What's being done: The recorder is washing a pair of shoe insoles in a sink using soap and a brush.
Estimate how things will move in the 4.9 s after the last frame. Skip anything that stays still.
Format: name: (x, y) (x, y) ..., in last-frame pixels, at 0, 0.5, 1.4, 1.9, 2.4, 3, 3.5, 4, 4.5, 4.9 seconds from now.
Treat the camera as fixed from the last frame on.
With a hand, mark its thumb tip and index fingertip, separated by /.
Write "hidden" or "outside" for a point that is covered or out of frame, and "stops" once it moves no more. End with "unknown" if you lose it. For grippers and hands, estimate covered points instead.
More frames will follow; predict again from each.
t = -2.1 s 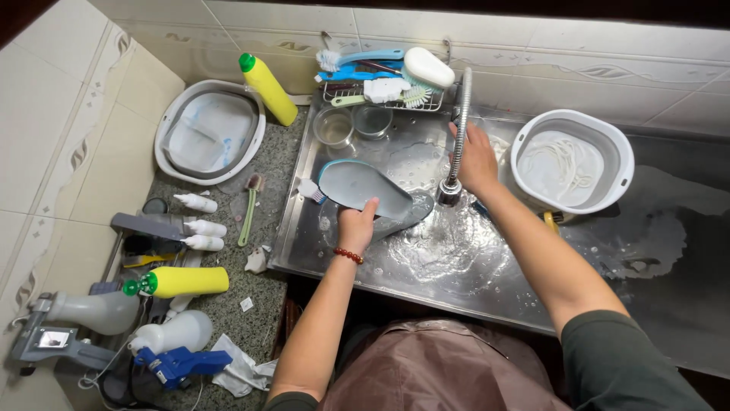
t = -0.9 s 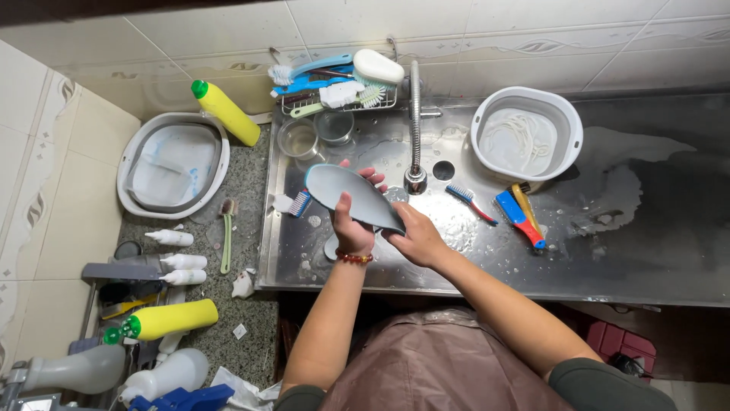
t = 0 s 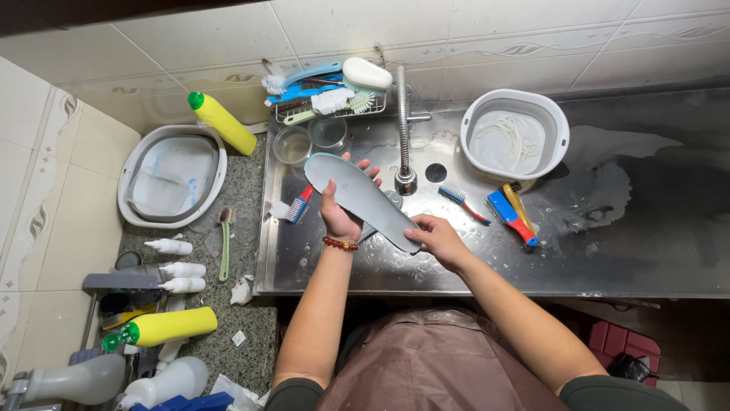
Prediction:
grey insole with blue underside: (360, 200) (379, 206) (388, 170) (395, 132) (400, 130) (402, 153) (424, 209) (426, 234) (420, 245) (423, 245)
left hand: (327, 178)/(348, 154) (335, 189)/(348, 180) (402, 186)/(400, 183) (402, 166)/(405, 172) (397, 163)/(398, 173) (388, 186)/(389, 200) (413, 216)/(406, 223) (416, 234)/(404, 240) (419, 248)/(406, 249) (415, 251)/(402, 251)
right hand: (408, 228)/(403, 223) (432, 227)/(429, 215) (411, 178)/(411, 185) (413, 162)/(409, 177) (403, 192)/(404, 198) (399, 222)/(402, 220) (420, 218)/(417, 217) (447, 203)/(436, 195) (442, 199)/(437, 212) (444, 201)/(440, 215)

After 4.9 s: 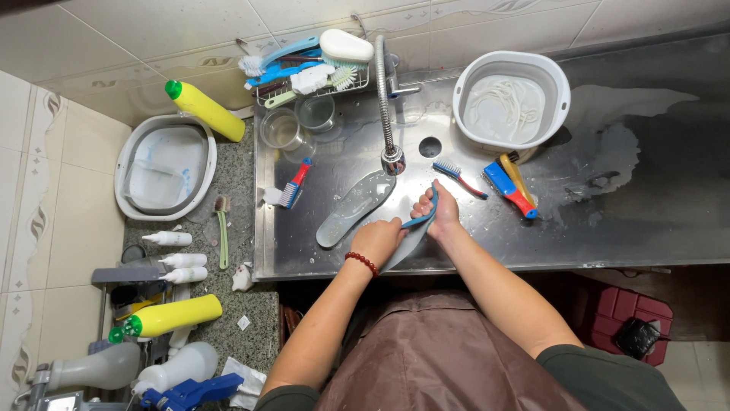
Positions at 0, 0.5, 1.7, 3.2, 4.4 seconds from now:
grey insole with blue underside: (415, 226) (391, 222) (407, 216) (417, 212) (392, 188)
left hand: (407, 233)/(394, 234) (381, 231)/(378, 232) (394, 189)/(394, 193) (395, 172)/(398, 177) (385, 177)/(385, 174)
right hand: (436, 179)/(433, 194) (416, 172)/(414, 168) (409, 173)/(408, 182) (406, 171)/(412, 180) (407, 190)/(409, 193)

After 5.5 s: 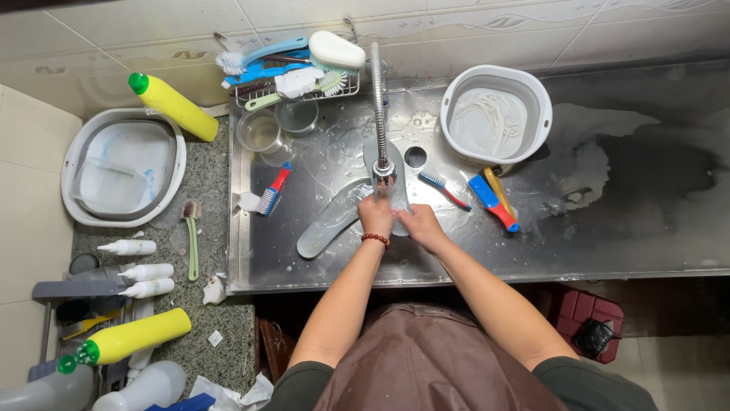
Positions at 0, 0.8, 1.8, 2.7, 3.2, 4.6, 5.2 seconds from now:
grey insole with blue underside: (389, 190) (389, 184) (392, 199) (393, 199) (394, 217) (393, 222) (395, 228)
left hand: (384, 192)/(387, 201) (398, 207)/(394, 200) (393, 211)/(395, 209) (390, 210)/(389, 209) (390, 212)/(389, 210) (385, 187)/(385, 189) (394, 184)/(391, 187)
right hand: (395, 211)/(396, 219) (401, 215)/(399, 214) (401, 210)/(401, 217) (396, 211)/(392, 204) (395, 209)/(392, 201) (399, 188)/(396, 196) (402, 182)/(397, 191)

